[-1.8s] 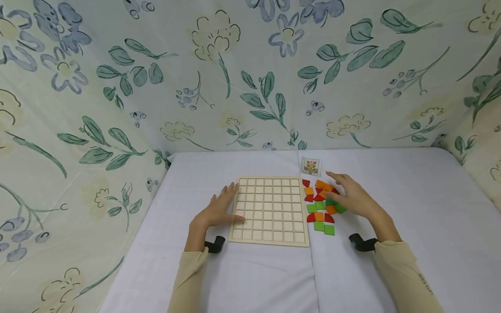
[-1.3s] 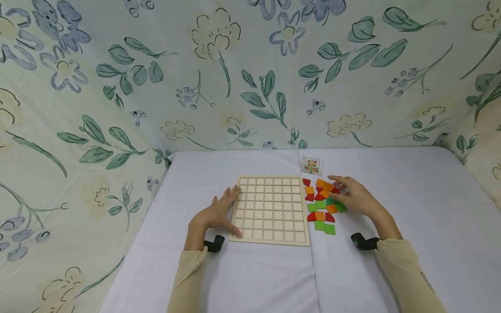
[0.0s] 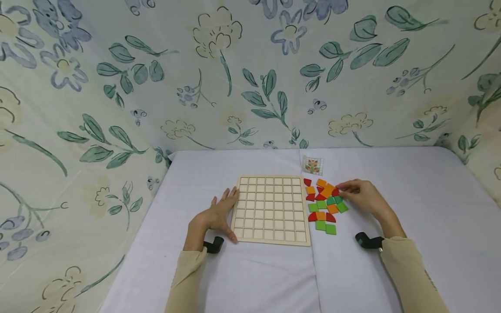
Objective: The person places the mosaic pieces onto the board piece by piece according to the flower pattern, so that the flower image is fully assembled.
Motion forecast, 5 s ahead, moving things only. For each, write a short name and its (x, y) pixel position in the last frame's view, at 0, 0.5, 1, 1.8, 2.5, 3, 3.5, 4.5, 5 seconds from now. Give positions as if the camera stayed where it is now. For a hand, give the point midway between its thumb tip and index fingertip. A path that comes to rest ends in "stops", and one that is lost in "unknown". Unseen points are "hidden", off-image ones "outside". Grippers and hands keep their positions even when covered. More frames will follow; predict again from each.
red quarter-circle mosaic piece: (336, 192) (336, 192) (336, 191) (338, 189) (338, 189) (338, 190) (320, 187) (281, 188) (280, 188)
right hand: (343, 192) (344, 191) (343, 192) (344, 190) (342, 189) (343, 190) (328, 184) (287, 185) (287, 189)

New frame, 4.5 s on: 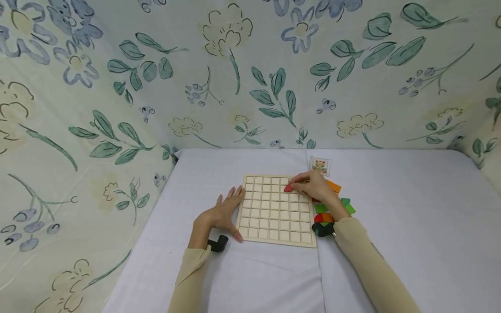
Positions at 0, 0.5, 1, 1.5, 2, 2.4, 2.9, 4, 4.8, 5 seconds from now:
right hand: (294, 185) (294, 189) (292, 189) (291, 189) (291, 189) (291, 189) (303, 186) (333, 191) stops

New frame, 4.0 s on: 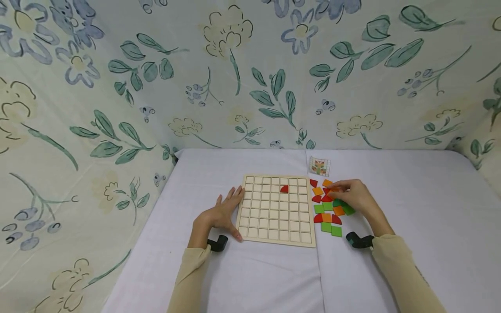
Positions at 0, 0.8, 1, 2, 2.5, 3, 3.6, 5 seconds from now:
red triangle mosaic piece: (326, 190) (326, 190) (326, 190) (325, 185) (302, 186) (278, 186) stops
right hand: (333, 192) (331, 190) (332, 191) (329, 187) (306, 189) (283, 188) stops

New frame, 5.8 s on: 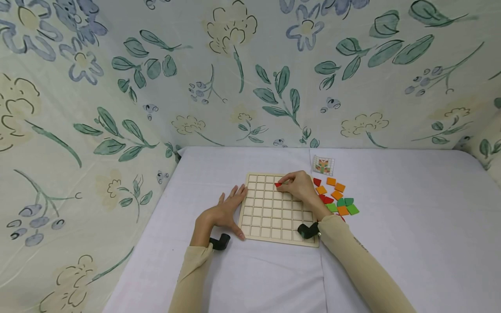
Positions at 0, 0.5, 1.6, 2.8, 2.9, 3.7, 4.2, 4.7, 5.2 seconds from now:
right hand: (282, 187) (287, 185) (323, 181) (323, 182) (322, 182) (325, 185) (325, 184) (322, 184) (321, 185)

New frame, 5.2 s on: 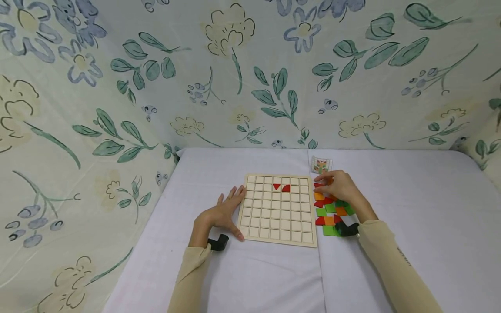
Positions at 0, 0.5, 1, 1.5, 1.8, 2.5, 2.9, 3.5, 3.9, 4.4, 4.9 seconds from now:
red quarter-circle mosaic piece: (318, 185) (319, 185) (318, 191) (317, 191) (317, 191) (316, 189) (316, 188) (316, 190) (316, 189) (311, 185) (298, 185)
right hand: (319, 186) (320, 190) (321, 191) (322, 191) (322, 190) (322, 188) (320, 190) (320, 191) (321, 191) (315, 187) (302, 186)

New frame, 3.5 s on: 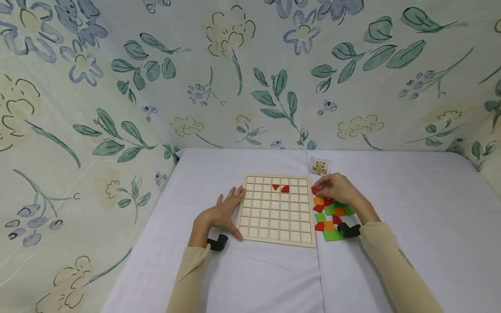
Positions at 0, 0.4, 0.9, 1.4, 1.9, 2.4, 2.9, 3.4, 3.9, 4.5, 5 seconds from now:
red quarter-circle mosaic piece: (315, 190) (315, 189) (310, 186) (297, 185) (270, 186) (268, 187) stops
right hand: (319, 192) (320, 191) (314, 188) (301, 186) (273, 188) (273, 189) (273, 189) (272, 189) (272, 189) (302, 184) (326, 189)

